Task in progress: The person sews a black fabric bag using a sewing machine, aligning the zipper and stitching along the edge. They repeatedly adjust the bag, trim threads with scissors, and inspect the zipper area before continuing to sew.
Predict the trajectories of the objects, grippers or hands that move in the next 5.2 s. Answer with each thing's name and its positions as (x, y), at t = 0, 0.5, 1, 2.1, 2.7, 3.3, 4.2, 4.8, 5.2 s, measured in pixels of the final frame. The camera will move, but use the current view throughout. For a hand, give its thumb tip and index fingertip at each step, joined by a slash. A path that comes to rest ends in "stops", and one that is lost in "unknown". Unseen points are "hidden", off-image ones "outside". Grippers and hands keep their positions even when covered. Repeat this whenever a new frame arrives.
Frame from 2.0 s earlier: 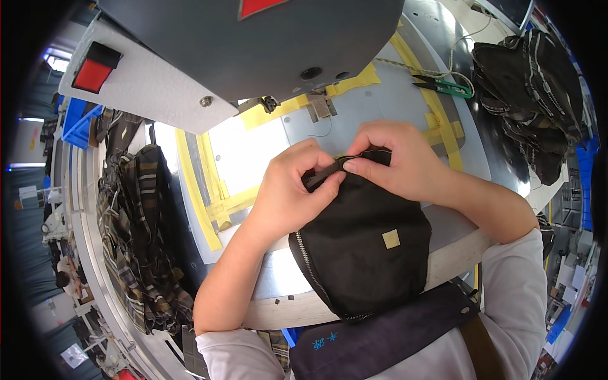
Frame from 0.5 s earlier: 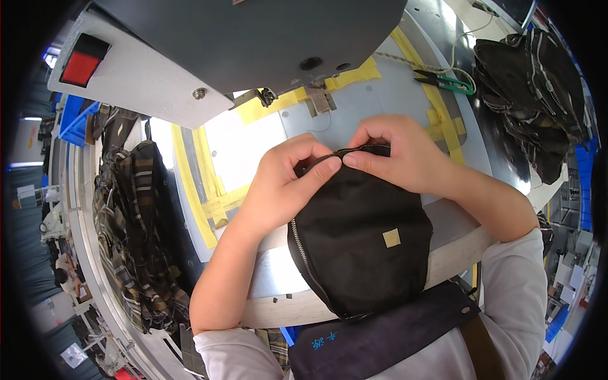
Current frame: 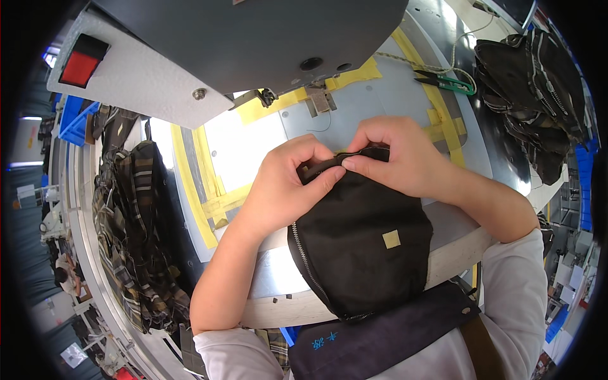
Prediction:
black zippered fabric bag with yellow label: (361, 237) (361, 222) (360, 202) (361, 193) (360, 194) (361, 194) (358, 194) (363, 194) (367, 193)
left hand: (336, 171)/(327, 171) (315, 142)/(309, 142) (307, 115)/(302, 112) (294, 121)/(308, 109) (293, 130)/(316, 113) (297, 128)/(317, 111) (289, 126)/(313, 110) (307, 131)/(319, 113) (331, 138)/(329, 107)
right hand: (349, 164)/(353, 154) (341, 135)/(348, 130) (334, 108)/(345, 103) (332, 98)/(338, 93) (335, 98)/(340, 93) (329, 93)/(338, 83) (329, 101)/(338, 90) (329, 95)/(337, 85) (333, 93)/(333, 79)

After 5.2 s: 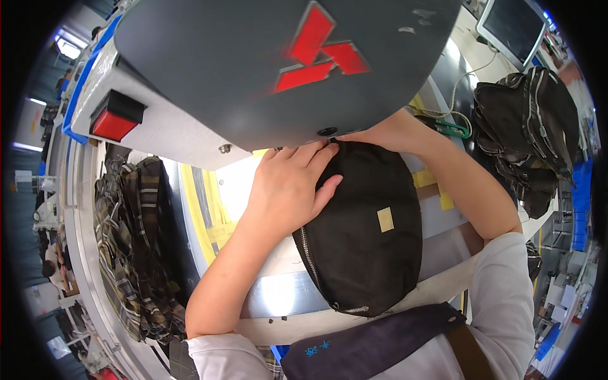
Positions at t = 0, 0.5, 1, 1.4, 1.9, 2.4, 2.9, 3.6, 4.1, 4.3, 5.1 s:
left hand: (332, 177)/(333, 148) (333, 179)/(332, 148) (327, 186)/(334, 155) (307, 171)/(321, 152) (300, 166)/(319, 153) (297, 168)/(321, 152) (298, 174)/(323, 153) (299, 176)/(322, 153) (300, 173)/(321, 152) (301, 173)/(322, 152) (300, 160)/(317, 144)
right hand: (337, 133)/(337, 118) (353, 138)/(349, 132) (350, 156)/(348, 150) (351, 158)/(349, 152) (350, 160)/(348, 151) (355, 158)/(353, 149) (357, 160)/(354, 151) (359, 161)/(356, 153) (357, 158)/(355, 151) (356, 160)/(355, 153) (355, 149)/(352, 141)

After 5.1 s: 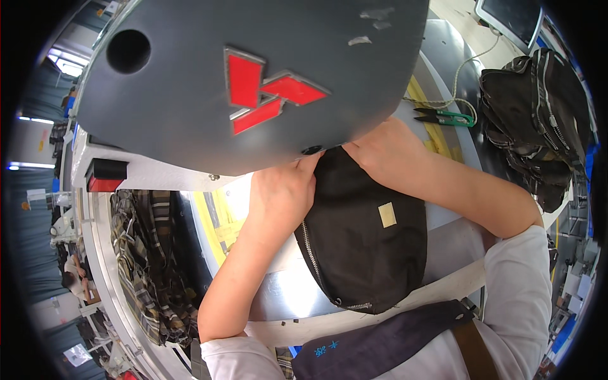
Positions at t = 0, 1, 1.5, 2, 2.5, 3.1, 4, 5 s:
black zippered fabric bag with yellow label: (362, 230) (361, 237) (359, 232) (360, 231) (378, 228) (382, 271) stops
green thread snips: (447, 118) (447, 118) (447, 118) (447, 118) (447, 118) (428, 137) (391, 172) (395, 143)
left hand: (303, 167)/(318, 149) (303, 178)/(321, 155) (300, 170)/(316, 150) (303, 168)/(318, 150) (325, 175)/(337, 154) (345, 227)/(334, 217) (346, 225)/(339, 221) (347, 220)/(344, 211)
right hand: (358, 151)/(354, 143) (359, 162)/(351, 150) (356, 153)/(348, 139) (356, 151)/(349, 139) (373, 151)/(360, 137) (443, 162)/(435, 149) (390, 186)/(389, 165) (358, 209)/(367, 204)

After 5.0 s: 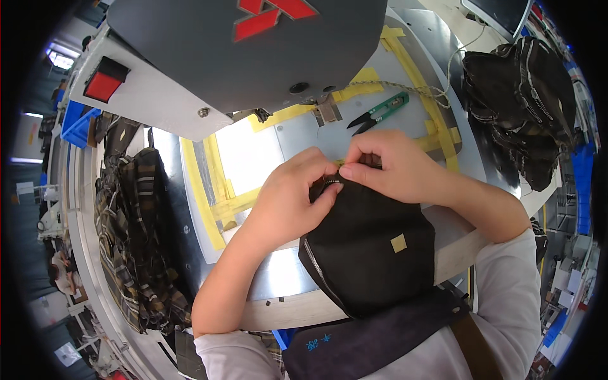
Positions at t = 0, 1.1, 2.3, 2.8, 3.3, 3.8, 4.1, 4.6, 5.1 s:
black zippered fabric bag with yellow label: (369, 243) (342, 240) (342, 244) (342, 246) (343, 244) (344, 244) (343, 246) stops
left hand: (334, 187)/(331, 177) (329, 180)/(321, 172) (328, 188)/(324, 178) (330, 191)/(321, 182) (329, 186)/(323, 178) (335, 187)/(329, 175) (336, 192)/(332, 180) (317, 192)/(326, 185) (321, 203)/(326, 195)
right hand: (345, 174)/(353, 171) (342, 158)/(347, 168) (341, 164)/(347, 171) (340, 168)/(345, 174) (343, 163)/(346, 170) (345, 165)/(349, 174) (343, 171)/(348, 177) (363, 201)/(362, 197) (364, 211)/(366, 211)

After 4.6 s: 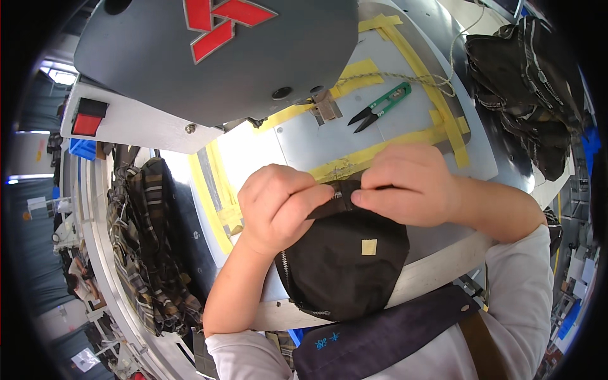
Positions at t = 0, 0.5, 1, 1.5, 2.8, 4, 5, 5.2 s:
black zippered fabric bag with yellow label: (342, 252) (345, 253) (351, 248) (347, 254) (345, 252) (369, 248) (338, 259) (328, 265)
left hand: (320, 194)/(326, 187) (324, 206)/(326, 198) (339, 182)/(329, 170) (343, 192)/(333, 180) (334, 190)/(329, 184) (343, 185)/(332, 183) (336, 172)/(335, 171) (338, 172)/(338, 173)
right hand: (367, 202)/(364, 198) (368, 212)/(368, 212) (348, 166)/(353, 163) (343, 164)/(354, 169) (343, 171)/(351, 178) (343, 165)/(353, 167) (353, 154)/(356, 158) (354, 157)/(357, 160)

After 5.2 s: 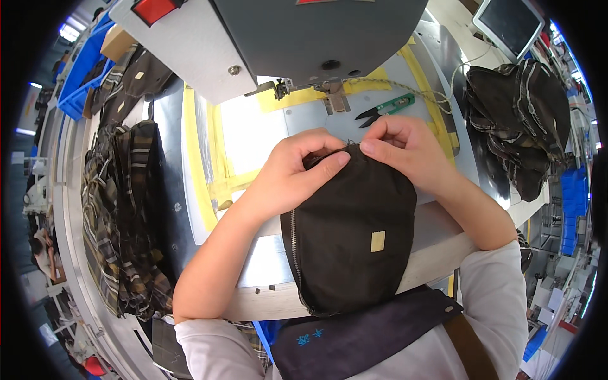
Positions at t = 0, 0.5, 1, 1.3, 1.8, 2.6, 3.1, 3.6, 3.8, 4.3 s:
black zippered fabric bag with yellow label: (349, 231) (351, 230) (352, 231) (350, 212) (533, 113) (520, 114) stops
green thread snips: (388, 108) (388, 108) (388, 108) (388, 108) (388, 108) (388, 110) (451, 124) (454, 128) stops
black zippered fabric bag with yellow label: hidden hidden hidden hidden hidden (105, 238) (106, 238) (68, 276) (62, 310) (345, 216)
left hand: (343, 159)/(342, 161) (344, 158)/(345, 160) (346, 169)/(342, 163) (328, 149)/(322, 144) (338, 169)/(342, 141) (357, 184)/(363, 167) (103, 246)/(94, 238) (59, 310)/(63, 294) unknown
right hand: (362, 146)/(362, 151) (365, 141)/(364, 148) (364, 140)/(361, 147) (375, 137)/(355, 132) (575, 123)/(566, 110) (411, 129)/(400, 116) (453, 129)/(448, 111) (426, 149)/(420, 131) (396, 182)/(383, 155) (354, 165)/(335, 126)

